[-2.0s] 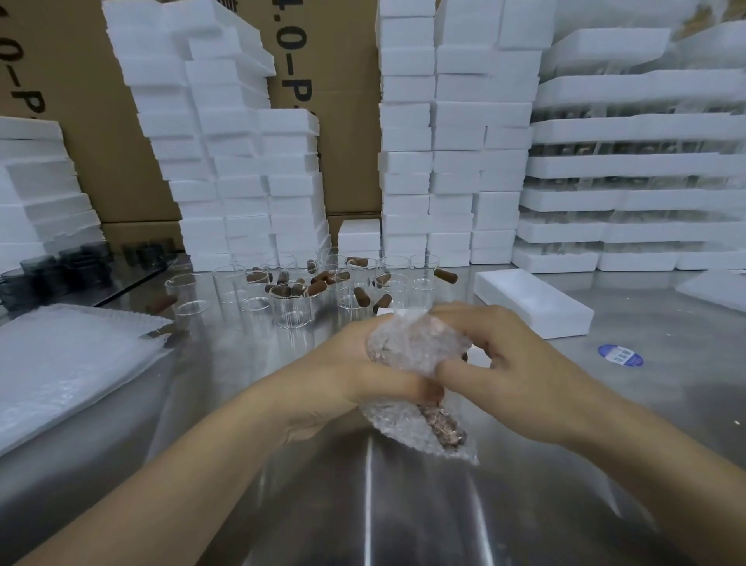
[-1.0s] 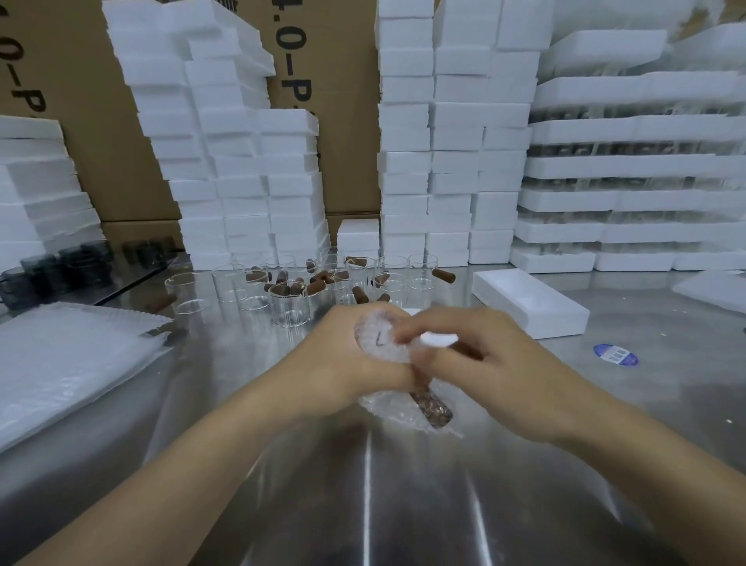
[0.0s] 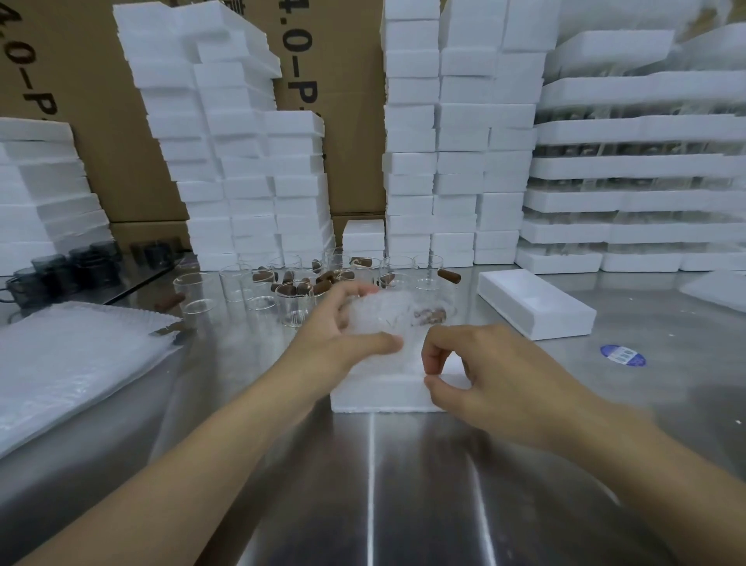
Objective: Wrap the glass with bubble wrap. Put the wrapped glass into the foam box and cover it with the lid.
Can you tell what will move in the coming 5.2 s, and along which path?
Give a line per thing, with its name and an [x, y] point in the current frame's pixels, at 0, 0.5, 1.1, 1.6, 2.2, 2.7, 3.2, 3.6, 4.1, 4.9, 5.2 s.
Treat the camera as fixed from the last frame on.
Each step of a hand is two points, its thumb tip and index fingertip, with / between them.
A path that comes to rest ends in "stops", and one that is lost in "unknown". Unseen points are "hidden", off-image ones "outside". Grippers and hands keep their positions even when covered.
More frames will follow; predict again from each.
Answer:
bubble-wrapped glass with wooden handle: [390, 321] [382, 342] [392, 348] [386, 341] [387, 344] [387, 344] [387, 344] hidden hidden hidden hidden
white foam box lid: [536, 303] [536, 303] [536, 303] [529, 295] [491, 238] [399, 258] [438, 226] [419, 328] [412, 331] stops
left hand: [403, 346]/[381, 292] [390, 360]/[385, 301] [375, 355]/[397, 307] [400, 341]/[387, 297] [358, 308]/[344, 256] [378, 301]/[330, 222] [327, 276]/[312, 238] [353, 273]/[363, 281] [348, 287]/[367, 301] [354, 294]/[360, 313] [349, 285]/[371, 312]
right hand: [428, 378]/[436, 371] [434, 371]/[438, 366] [435, 354]/[429, 344] [530, 337]/[532, 305] [501, 305]/[489, 260] [450, 329]/[440, 273] [544, 224]/[528, 236] [483, 269]/[456, 289] [468, 294]/[468, 308] [474, 299]/[458, 317] [472, 304]/[467, 298]

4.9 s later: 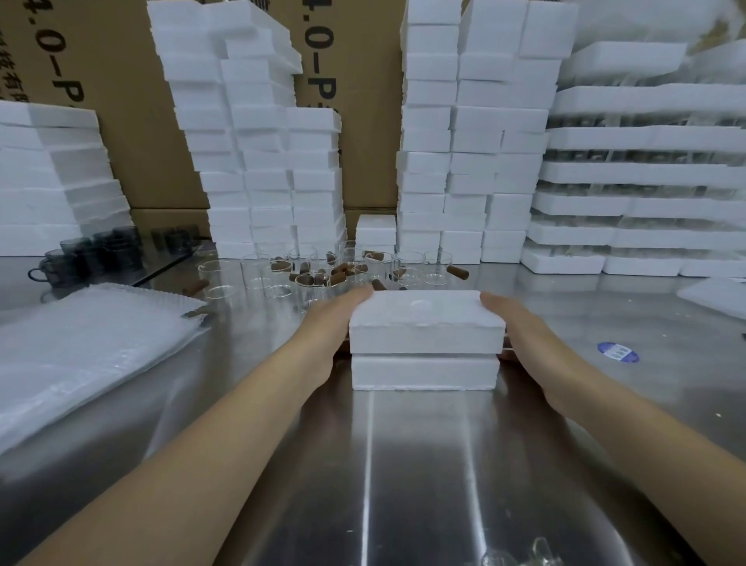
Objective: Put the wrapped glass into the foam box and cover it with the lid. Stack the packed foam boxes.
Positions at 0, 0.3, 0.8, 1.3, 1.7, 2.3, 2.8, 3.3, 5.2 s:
white foam box lid: [427, 320] [426, 322] [427, 324] [431, 325] [431, 325] [428, 321] [438, 315] [438, 271] hidden
left hand: [372, 286]/[376, 304] [368, 278]/[387, 303] [375, 292]/[380, 298] [407, 302]/[416, 292] [413, 307]/[420, 291] [380, 298]/[359, 290] [390, 293]/[383, 305] [388, 245]/[341, 222] unknown
right hand: [484, 294]/[467, 311] [481, 299]/[476, 294] [481, 295]/[469, 290] [463, 314]/[451, 306] [460, 317]/[454, 306] [475, 302]/[460, 303] [478, 308]/[455, 314] [483, 301]/[455, 296] unknown

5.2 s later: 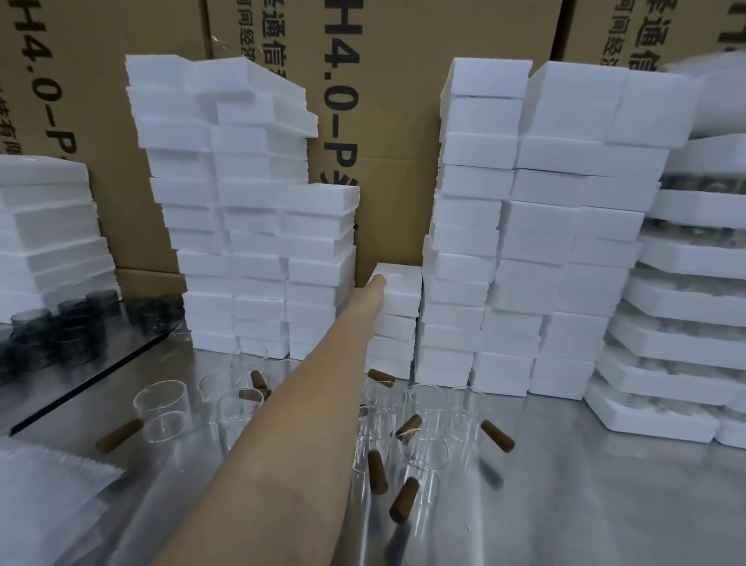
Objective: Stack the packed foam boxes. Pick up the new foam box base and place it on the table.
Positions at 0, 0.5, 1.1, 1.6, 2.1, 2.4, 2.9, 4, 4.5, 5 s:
pair of white foam box halves: [321, 211] [321, 211] hidden hidden hidden hidden outside stops
bubble wrap sheet: hidden hidden hidden hidden hidden hidden hidden outside [257, 491] [279, 563]

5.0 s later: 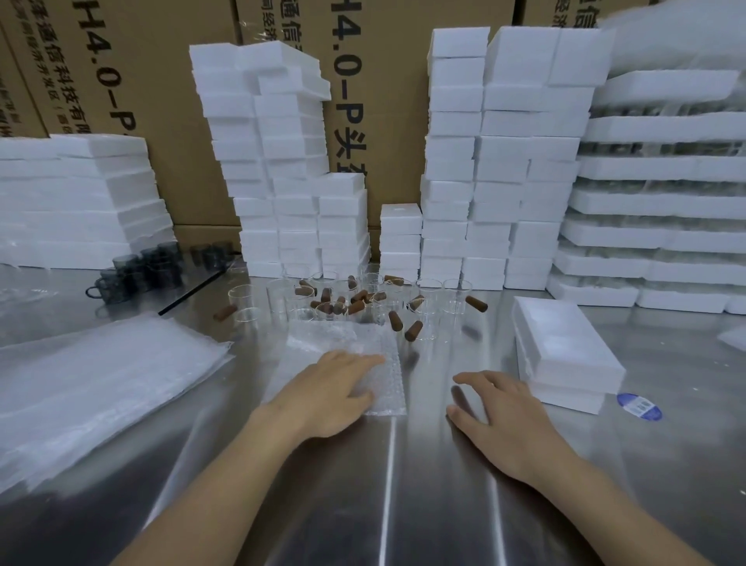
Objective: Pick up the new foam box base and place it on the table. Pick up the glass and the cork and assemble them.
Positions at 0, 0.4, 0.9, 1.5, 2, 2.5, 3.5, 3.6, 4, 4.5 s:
bubble wrap sheet: [340, 365] [307, 421] [343, 409] [315, 386] [319, 392] [325, 415] [318, 411] stops
clear glass cup with wooden handle: [451, 302] [451, 302] [451, 302] [451, 302] [451, 302] [455, 302] [476, 305] [478, 311] [482, 347] [456, 349]
left hand: [371, 390]/[384, 357] [399, 402]/[393, 370] [389, 316]/[398, 319] [251, 297]/[260, 303] [405, 388]/[401, 379] [410, 383]/[412, 356] [414, 386]/[413, 356] [413, 386]/[413, 356] [415, 386]/[414, 357] [425, 363]/[413, 324]
right hand: [452, 403]/[453, 374] [450, 402]/[451, 377] [450, 403]/[450, 379] [450, 403]/[450, 380] [448, 380]/[447, 370] [460, 334]/[469, 305] [459, 327]/[465, 324] [461, 336]/[466, 335] [464, 382]/[474, 381] [480, 337]/[464, 343]

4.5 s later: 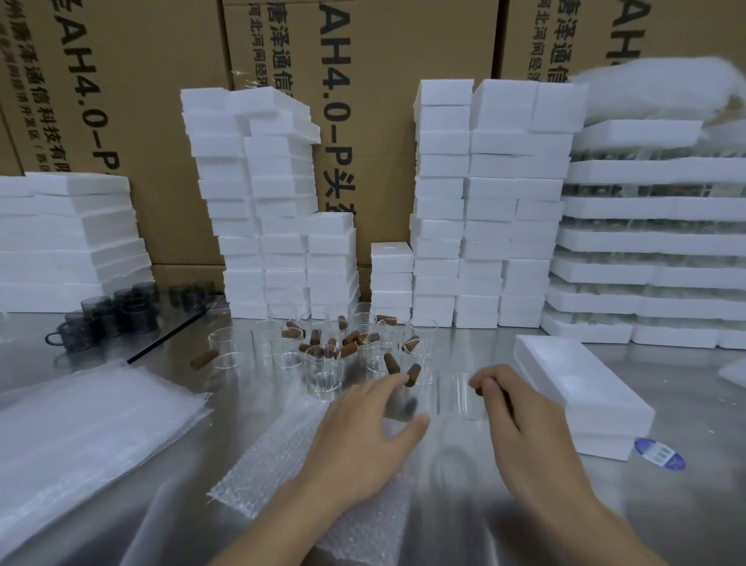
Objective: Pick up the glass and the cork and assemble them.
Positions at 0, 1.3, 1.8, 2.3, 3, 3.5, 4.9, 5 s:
clear glass cup with wooden handle: [459, 394] [454, 312] [445, 316] [404, 356] [452, 319] [433, 315] [460, 361] [474, 364]
left hand: [431, 413]/[414, 368] [439, 364]/[465, 380] [436, 361]/[473, 368] [438, 377]/[447, 404] [446, 369]/[428, 382] [438, 363]/[432, 374] [447, 377]/[400, 323] [448, 383]/[385, 313]
right hand: [489, 383]/[472, 389] [439, 384]/[419, 376] [435, 384]/[426, 416] [441, 389]/[417, 427] [429, 401]/[404, 396] [431, 396]/[400, 398] [456, 386]/[486, 338] [463, 388]/[486, 334]

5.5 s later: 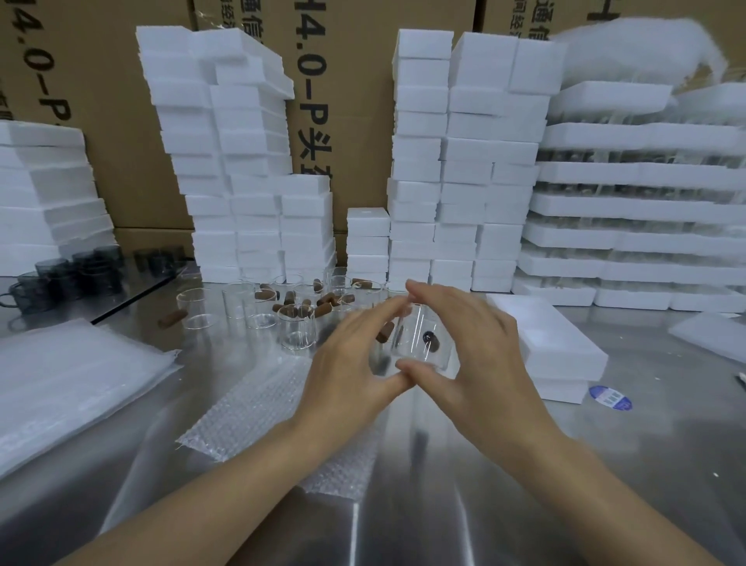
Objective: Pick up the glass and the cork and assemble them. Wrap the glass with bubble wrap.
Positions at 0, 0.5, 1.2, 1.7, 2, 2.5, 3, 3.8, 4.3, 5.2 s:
bubble wrap sheet: [287, 424] [287, 424] [324, 411] [344, 391] [347, 380] [351, 349] [388, 315] [359, 342] [305, 396] [345, 330]
clear glass cup with wooden handle: [422, 335] [402, 320] [433, 310] [409, 308] [408, 317] [385, 343] [391, 321] [420, 301] [416, 315] [383, 348]
left hand: [431, 363]/[408, 291] [408, 330]/[400, 314] [376, 360]/[354, 377] [375, 316]/[365, 336] [366, 303]/[362, 326] [401, 320]/[391, 341] [375, 298]/[372, 313] [337, 285]/[313, 253] [414, 379]/[377, 371] [395, 319]/[397, 333]
right hand: [401, 361]/[415, 283] [433, 333]/[416, 354] [442, 341]/[429, 343] [433, 334]/[416, 339] [432, 340]/[418, 345] [415, 367]/[408, 360] [431, 339]/[427, 339] [431, 335]/[425, 337] [433, 343]/[428, 347] [408, 365]/[409, 370]

